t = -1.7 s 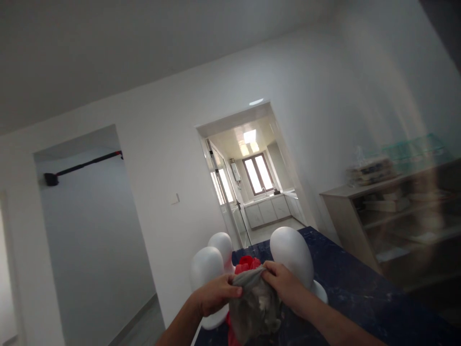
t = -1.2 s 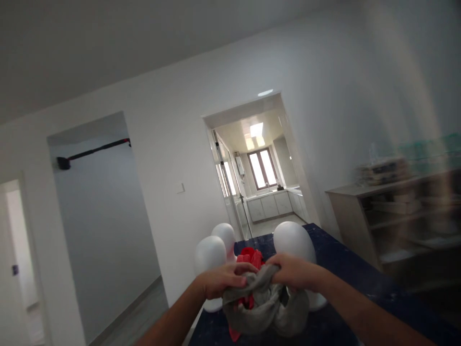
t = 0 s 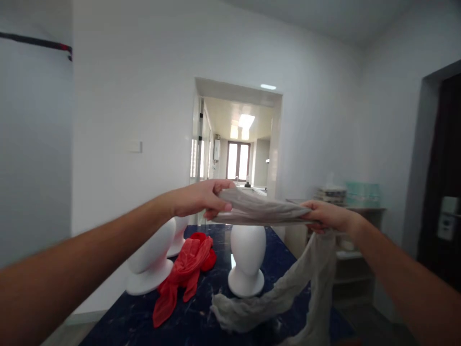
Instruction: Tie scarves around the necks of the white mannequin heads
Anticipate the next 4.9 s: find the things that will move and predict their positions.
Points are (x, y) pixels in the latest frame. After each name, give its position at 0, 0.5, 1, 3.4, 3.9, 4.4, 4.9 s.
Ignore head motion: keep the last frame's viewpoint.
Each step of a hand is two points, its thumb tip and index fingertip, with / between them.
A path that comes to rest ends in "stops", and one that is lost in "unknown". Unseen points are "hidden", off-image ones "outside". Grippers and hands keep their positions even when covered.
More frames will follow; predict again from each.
gray scarf: (288, 216) (316, 229) (296, 248) (263, 290) (254, 296) (255, 289) (252, 292)
left hand: (233, 211)/(236, 203) (220, 211)/(233, 207) (227, 211)/(231, 211) (250, 291)/(253, 280) (259, 288)/(258, 282) (260, 288)/(257, 279) (252, 283)/(253, 281)
right hand: (297, 218)/(297, 224) (311, 228)/(315, 234) (315, 254)/(318, 263) (268, 279)/(272, 277) (257, 288)/(255, 285) (257, 291)/(258, 285) (264, 284)/(260, 282)

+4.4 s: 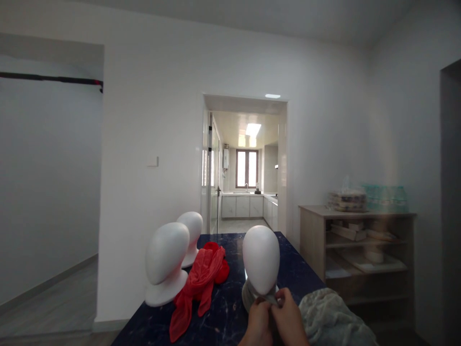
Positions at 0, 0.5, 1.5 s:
gray scarf: (272, 304) (269, 307) (260, 312)
left hand: (277, 302)/(273, 293) (269, 297)/(269, 294) (243, 299)/(240, 285)
right hand: (274, 305)/(275, 299) (282, 299)/(277, 296) (284, 294)/(278, 293)

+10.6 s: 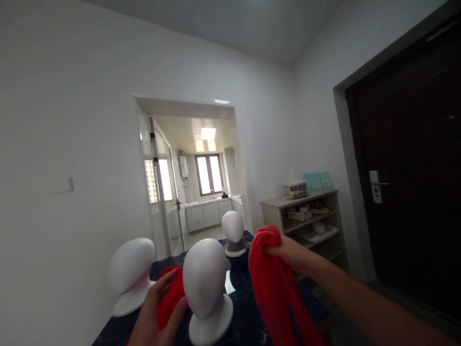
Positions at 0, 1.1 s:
light red silky scarf: (274, 284) (238, 285)
left hand: (189, 292)/(183, 267) (230, 248)/(231, 253)
right hand: (260, 253)/(255, 242) (244, 301)/(227, 286)

